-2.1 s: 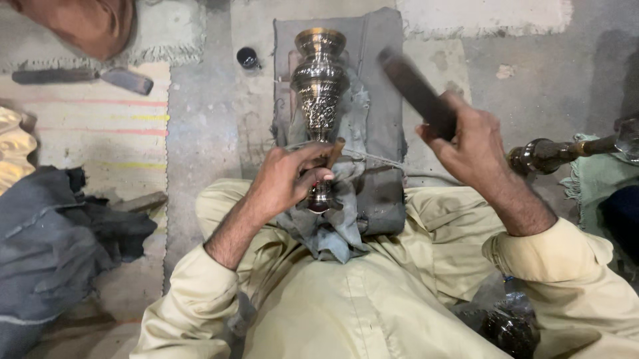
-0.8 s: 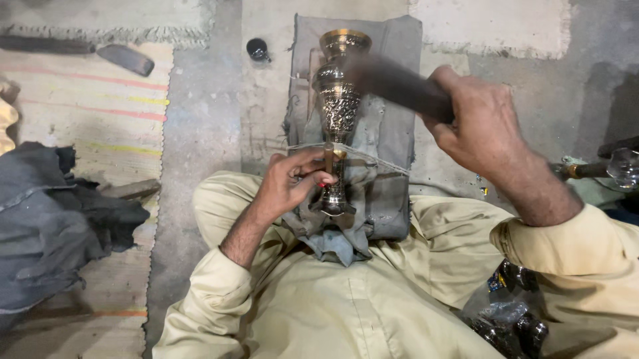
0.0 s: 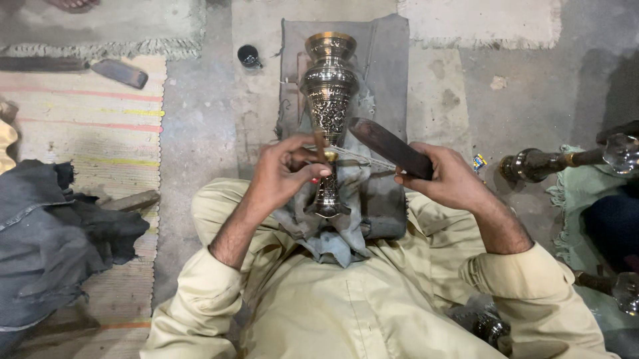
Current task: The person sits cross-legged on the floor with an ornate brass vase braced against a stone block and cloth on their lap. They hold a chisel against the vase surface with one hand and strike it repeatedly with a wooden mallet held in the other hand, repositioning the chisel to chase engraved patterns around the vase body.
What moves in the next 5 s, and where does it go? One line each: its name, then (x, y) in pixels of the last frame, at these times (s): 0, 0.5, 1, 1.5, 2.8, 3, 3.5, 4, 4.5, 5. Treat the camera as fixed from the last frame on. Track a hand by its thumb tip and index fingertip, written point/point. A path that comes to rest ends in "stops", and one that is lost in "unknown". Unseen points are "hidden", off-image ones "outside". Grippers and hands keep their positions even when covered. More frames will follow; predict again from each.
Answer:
dark wooden mallet stick: (407, 160) (448, 138) (448, 141) (466, 125) (461, 164) (458, 155) (449, 154) (469, 140) (481, 136) (461, 160)
small chisel with red tip: (319, 155) (345, 166) (348, 166) (346, 167) (359, 163) (356, 160) (358, 161) (359, 161) (358, 161) (353, 164)
left hand: (325, 170)/(324, 140) (347, 182)/(349, 151) (348, 184)/(351, 152) (344, 181)/(348, 152) (355, 179)/(363, 152) (355, 176)/(360, 147) (353, 174)/(357, 152) (355, 176)/(360, 148) (353, 175)/(362, 150) (350, 176)/(359, 153)
right hand: (398, 183)/(401, 171) (438, 149)/(448, 139) (448, 146)/(449, 132) (443, 136)/(455, 128) (463, 179)/(461, 157) (450, 170)/(459, 154) (452, 161)/(448, 144) (446, 153)/(459, 146) (457, 147)/(471, 139) (465, 169)/(460, 146)

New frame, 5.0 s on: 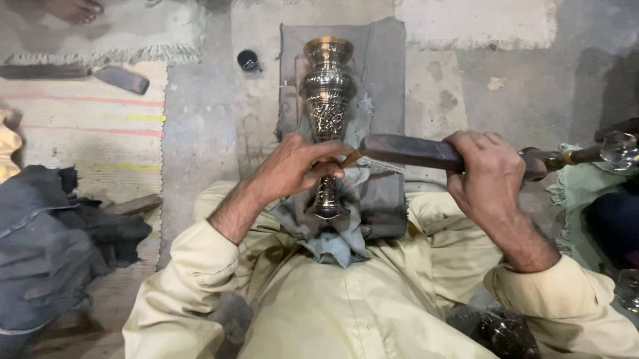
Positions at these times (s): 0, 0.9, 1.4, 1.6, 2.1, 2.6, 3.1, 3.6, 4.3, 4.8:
dark wooden mallet stick: (451, 157) (455, 174) (449, 149) (452, 142) (454, 151) (454, 152) (458, 144) (411, 176) (373, 198) (364, 194)
small chisel with red tip: (346, 162) (358, 149) (364, 150) (362, 150) (364, 152) (364, 152) (366, 148) (326, 162) (255, 188) (289, 172)
left hand: (344, 173)/(352, 150) (354, 164)/(361, 137) (358, 166)/(363, 141) (358, 166)/(362, 143) (360, 165)/(366, 141) (360, 163)/(370, 140) (358, 162)/(367, 138) (428, 253)/(441, 247) (271, 203)/(259, 173) (301, 185)/(291, 159)
right hand: (456, 165)/(450, 143) (452, 185)/(444, 162) (437, 154)/(447, 144) (436, 155)/(446, 148) (448, 154)/(449, 141) (459, 155)/(458, 141) (464, 151)/(462, 133) (392, 193)/(394, 183) (345, 229)/(362, 200) (343, 224)/(355, 209)

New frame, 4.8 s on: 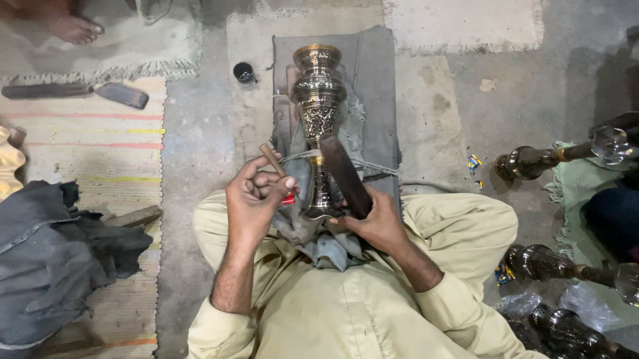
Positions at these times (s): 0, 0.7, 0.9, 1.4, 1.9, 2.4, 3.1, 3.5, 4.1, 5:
dark wooden mallet stick: (353, 189) (384, 170) (411, 139) (417, 90) (406, 67) (388, 55) (392, 71) (404, 72) (392, 67) (402, 98)
small chisel with red tip: (278, 170) (308, 157) (318, 150) (323, 154) (323, 148) (321, 150) (317, 148) (315, 153) (314, 154) (305, 158)
left hand: (290, 182)/(280, 157) (321, 155)/(305, 142) (328, 152)/(311, 139) (336, 154)/(316, 146) (333, 152)/(315, 143) (334, 150)/(315, 136) (329, 154)/(310, 139) (330, 155)/(313, 139) (327, 154)/(310, 137) (316, 159)/(298, 146)
right hand: (334, 220)/(346, 205) (367, 198)/(379, 180) (400, 159)/(393, 143) (400, 80)/(403, 77) (408, 71)/(397, 59) (399, 62)/(394, 49) (397, 75)/(390, 65) (406, 82)/(392, 70) (393, 75)/(387, 57) (405, 110)/(394, 93)

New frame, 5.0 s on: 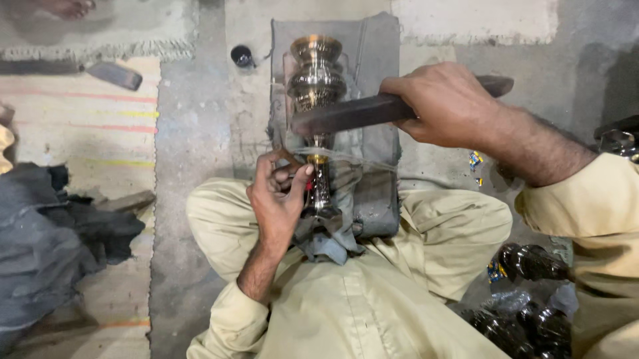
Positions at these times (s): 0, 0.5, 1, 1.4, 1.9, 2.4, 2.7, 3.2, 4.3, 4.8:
dark wooden mallet stick: (401, 106) (364, 105) (389, 84) (370, 83) (377, 86) (394, 85) (361, 85) (379, 77) (374, 75) (363, 82)
left hand: (307, 166)/(289, 152) (312, 175)/(291, 169) (308, 174)/(287, 163) (307, 173)/(287, 163) (305, 176)/(285, 162) (305, 175)/(285, 163) (302, 174)/(284, 163) (300, 173)/(282, 161) (302, 173)/(283, 158) (299, 173)/(281, 154)
right hand: (404, 119)/(394, 100) (365, 113)/(352, 89) (375, 94)/(358, 87) (371, 99)/(350, 72) (381, 99)/(357, 82) (384, 93)/(364, 88) (366, 89)/(349, 75) (369, 88)/(350, 80) (373, 91)/(348, 76) (367, 95)/(344, 75)

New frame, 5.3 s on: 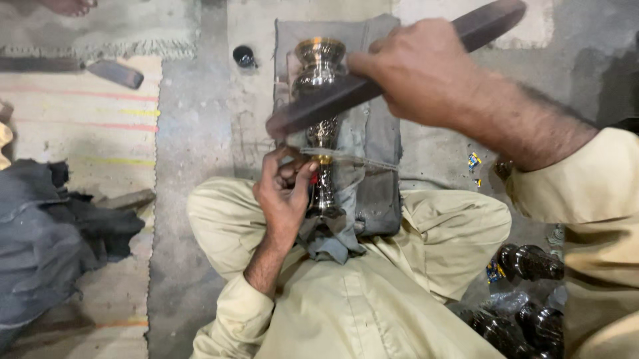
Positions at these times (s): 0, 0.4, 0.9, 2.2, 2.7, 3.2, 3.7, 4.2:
dark wooden mallet stick: (395, 69) (399, 65) (362, 61) (382, 65) (381, 63) (402, 166) (419, 176) (436, 128)
small chisel with red tip: (303, 163) (303, 160) (298, 158) (289, 155) (286, 152) (266, 148) (344, 144) (339, 143)
left hand: (307, 162)/(291, 149) (309, 161)/(293, 147) (304, 163)/(288, 148) (297, 160)/(282, 143) (296, 156)/(279, 142) (279, 148)/(269, 125) (342, 162)/(343, 131) (338, 162)/(339, 131)
right hand: (389, 82)/(366, 71) (385, 75)/(361, 63) (365, 74)/(352, 51) (374, 73)/(347, 60) (365, 71)/(347, 64) (384, 186)/(391, 177) (404, 195)/(407, 181) (435, 138)/(428, 113)

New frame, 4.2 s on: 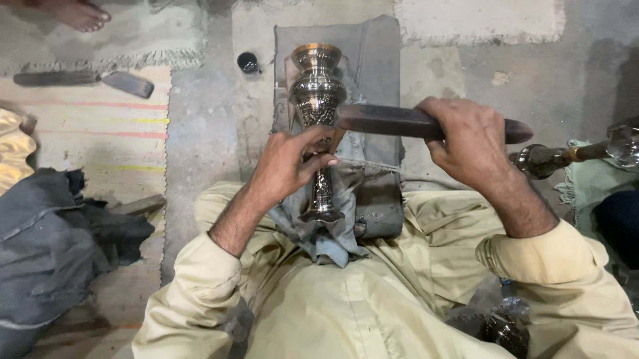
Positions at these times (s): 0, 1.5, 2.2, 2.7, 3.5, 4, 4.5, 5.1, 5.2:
dark wooden mallet stick: (431, 125) (387, 70) (381, 144) (412, 145) (406, 110) (411, 112) (415, 116) (359, 194) (342, 213)
small chisel with red tip: (334, 143) (296, 146) (284, 161) (325, 171) (322, 173) (321, 172) (320, 170) (277, 168) (286, 163)
left hand: (333, 161)/(334, 131) (298, 155)/(293, 129) (292, 172)/(285, 148) (329, 185)/(318, 155) (327, 182)/(315, 161) (325, 180)/(312, 156) (324, 181)/(310, 156) (286, 170)/(272, 155) (293, 166)/(279, 152)
right hand: (431, 135)/(422, 110) (391, 82)/(380, 58) (372, 171)/(374, 157) (399, 163)/(408, 145) (405, 123)/(405, 109) (408, 118)/(400, 104) (414, 119)/(400, 102) (344, 227)/(353, 197) (338, 225)/(347, 211)

